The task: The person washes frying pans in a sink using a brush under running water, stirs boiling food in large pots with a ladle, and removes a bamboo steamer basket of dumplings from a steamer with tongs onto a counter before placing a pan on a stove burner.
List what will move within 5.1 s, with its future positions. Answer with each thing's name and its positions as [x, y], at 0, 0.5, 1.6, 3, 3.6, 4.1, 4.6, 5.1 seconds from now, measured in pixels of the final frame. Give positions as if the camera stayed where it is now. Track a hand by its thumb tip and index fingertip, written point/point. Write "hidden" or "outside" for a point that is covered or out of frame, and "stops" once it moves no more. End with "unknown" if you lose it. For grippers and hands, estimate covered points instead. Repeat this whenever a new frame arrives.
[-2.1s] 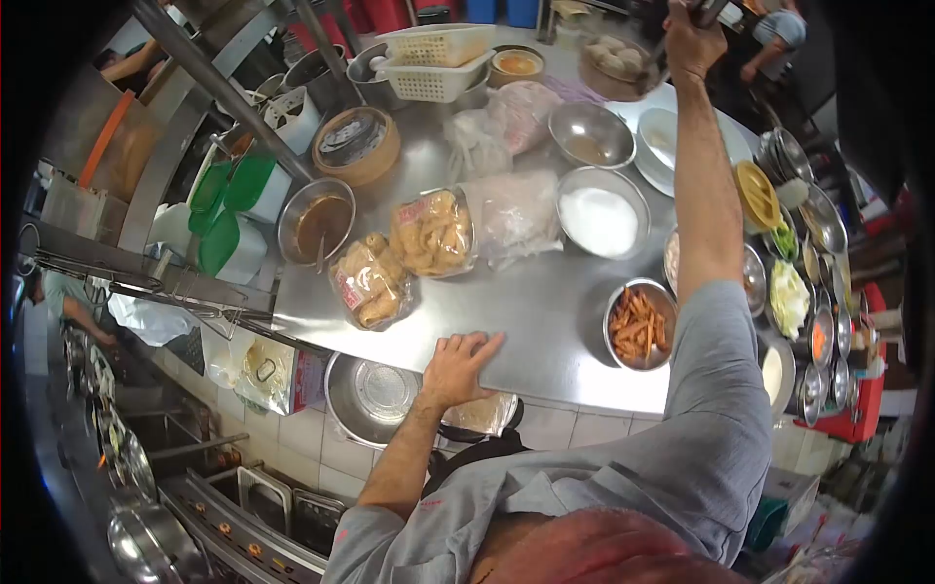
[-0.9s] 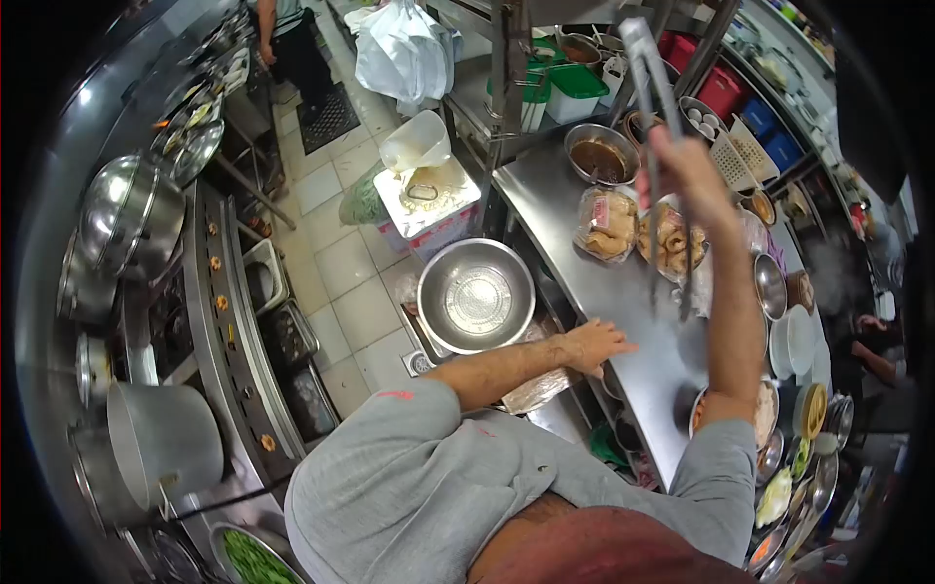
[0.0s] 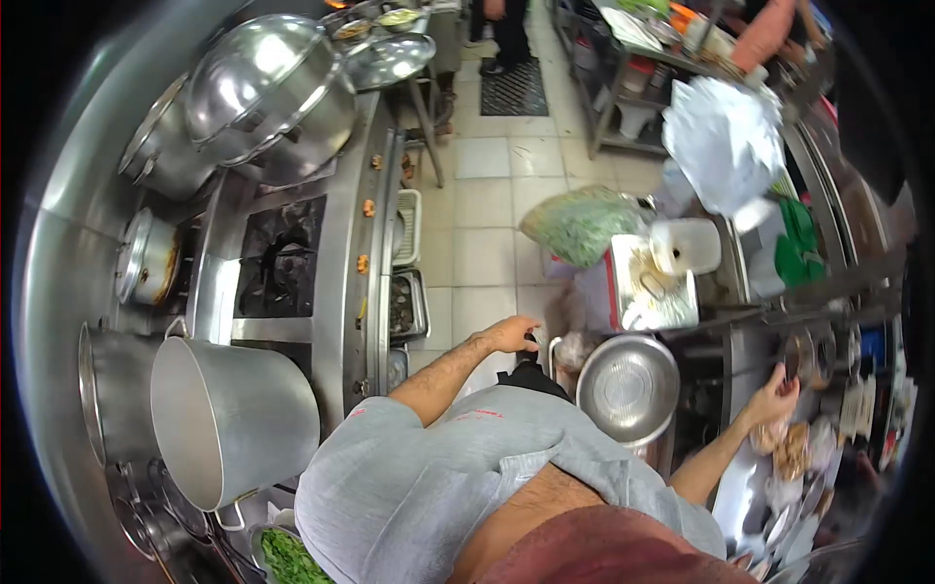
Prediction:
stained steel saucepan with long handle: hidden [295, 3] [290, 22] [102, 196] outside outside outside outside
left hand: [536, 349]/[539, 326] [456, 222]/[445, 215] [468, 206]/[463, 218] [389, 246]/[376, 267] [526, 504]/[532, 517] outside outside outside
right hand: [783, 365]/[795, 377] [590, 68]/[589, 68] [289, 41]/[291, 34] [248, 49]/[218, 91] outside outside outside outside

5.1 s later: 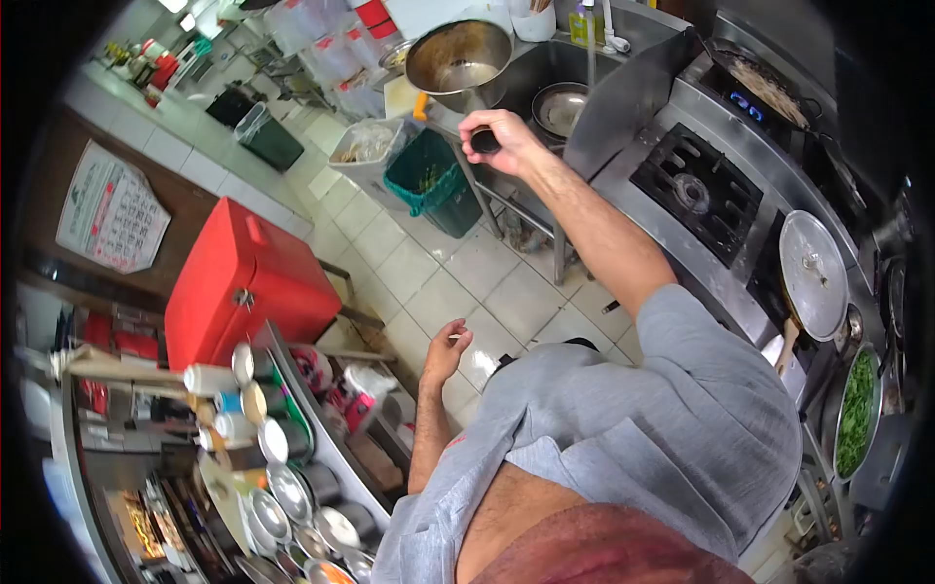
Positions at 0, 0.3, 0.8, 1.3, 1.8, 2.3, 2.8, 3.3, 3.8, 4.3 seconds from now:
stained steel saucepan with long handle: [460, 63] [445, 44] [452, 39] stops
steel frying pan with black handle: [562, 109] [562, 109] [562, 109] [573, 116] [568, 106] [565, 87] [528, 33] [589, 31] [864, 303] hidden
left hand: [470, 335]/[462, 322] [454, 234]/[452, 224] [508, 107]/[513, 101] [580, 150]/[577, 154] [573, 130]/[570, 135] [559, 106]/[554, 112] [513, 52]/[512, 60] [578, 66]/[588, 80] [849, 415]/[852, 432] unknown
right hand: [464, 122]/[468, 128] [423, 68]/[425, 72] [440, 36]/[440, 48] [581, 165]/[590, 165] [551, 140]/[553, 141] [533, 119]/[542, 122] [477, 72]/[480, 80] [486, 113]/[497, 125] [792, 476]/[783, 488] unknown

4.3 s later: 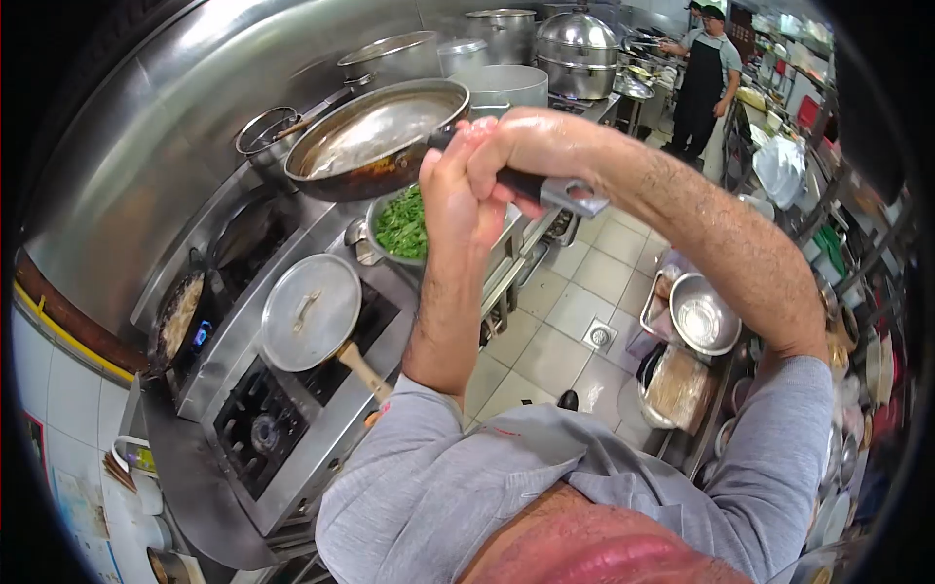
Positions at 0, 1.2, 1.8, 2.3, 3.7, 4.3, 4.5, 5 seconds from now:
steel frying pan with black handle: [378, 139] [390, 30] [380, 36] [372, 38] [317, 121] [256, 391] [260, 424] [240, 427]
left hand: [471, 128]/[478, 128] outside outside/[444, 1] [435, 1]/[440, 3] [450, 37]/[455, 39] [340, 316]/[335, 321] [322, 386]/[315, 389] [284, 450]/[275, 440]
right hand: [477, 189]/[496, 198] [460, 5]/[469, 5] [449, 5]/[454, 5] [444, 5]/[450, 6] [461, 53]/[463, 56] [369, 341]/[373, 341] [349, 406]/[352, 404] [295, 468]/[293, 460]

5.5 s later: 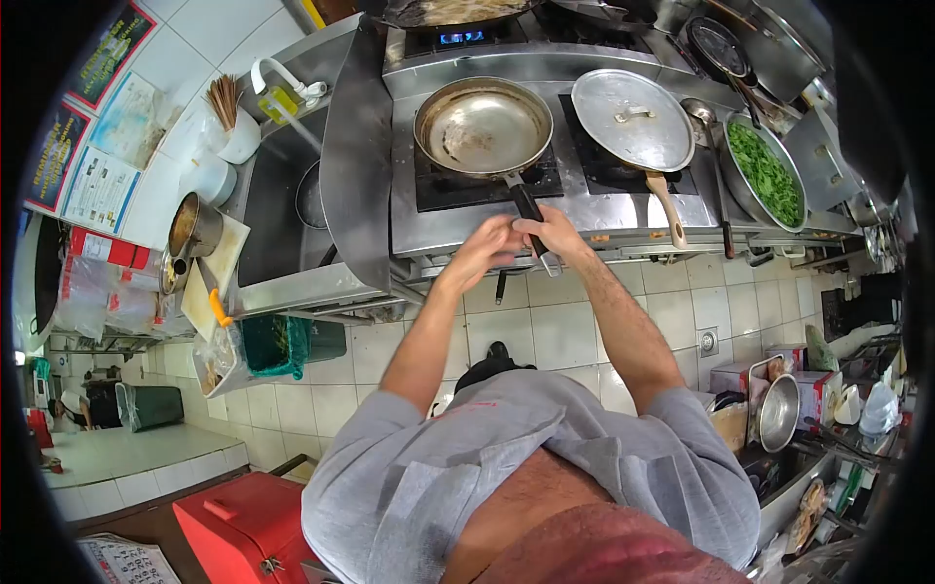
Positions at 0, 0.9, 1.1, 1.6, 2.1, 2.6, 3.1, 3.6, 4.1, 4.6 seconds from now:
black gas lighter wand: hidden hidden hidden hidden hidden [635, 410] [472, 231] [465, 206] [465, 204] [453, 232]
left hand: [505, 231]/[512, 220] [550, 340]/[547, 338] [592, 386]/[589, 384] [566, 389]/[556, 386] [522, 367]/[514, 363] [469, 256]/[444, 256] [471, 248]/[471, 247] [447, 311]/[445, 315] [428, 339]/[423, 340] [445, 332]/[441, 331]

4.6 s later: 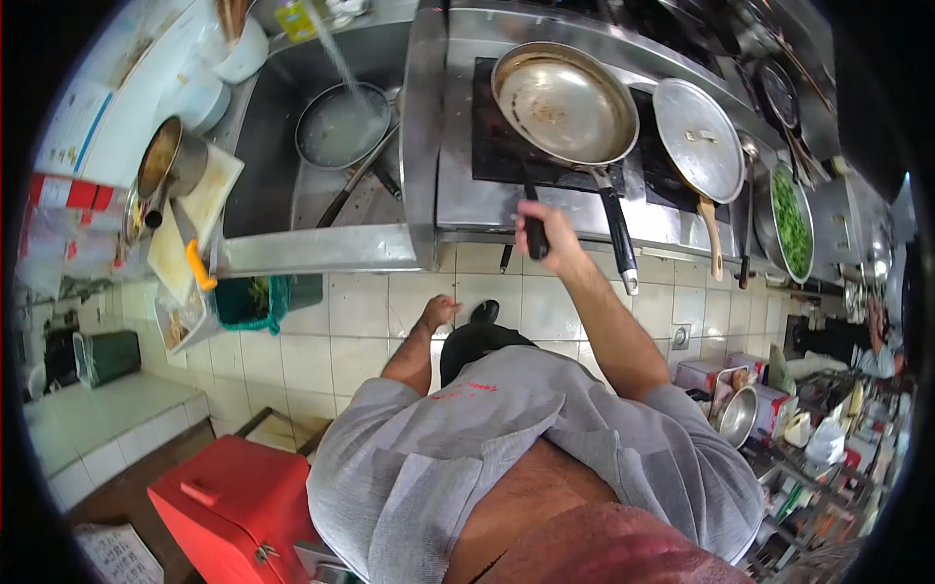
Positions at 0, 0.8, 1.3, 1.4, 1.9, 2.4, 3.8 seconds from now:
stained steel saucepan with long handle: [172, 159] [172, 159] [172, 159] [172, 159] [172, 159] [170, 152] [360, 75]
left hand: [463, 306]/[455, 303] [535, 366]/[534, 362] [523, 382]/[514, 377] [504, 372]/[500, 365] [321, 327]/[333, 333] [149, 188]/[152, 189] [351, 103]/[348, 106]

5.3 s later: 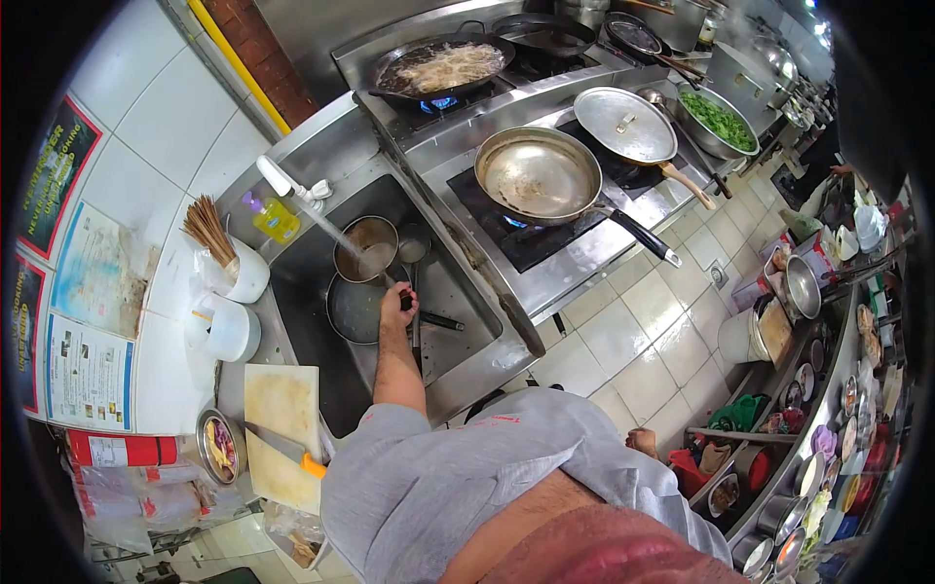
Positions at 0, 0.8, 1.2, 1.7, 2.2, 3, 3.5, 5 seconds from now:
right hand: [630, 432]/[627, 430] [629, 429]/[627, 428] [627, 430]/[626, 428] [625, 409]/[622, 408] [608, 432]/[609, 432] [616, 425]/[614, 426] [615, 415]/[614, 414] [687, 312]/[685, 308]

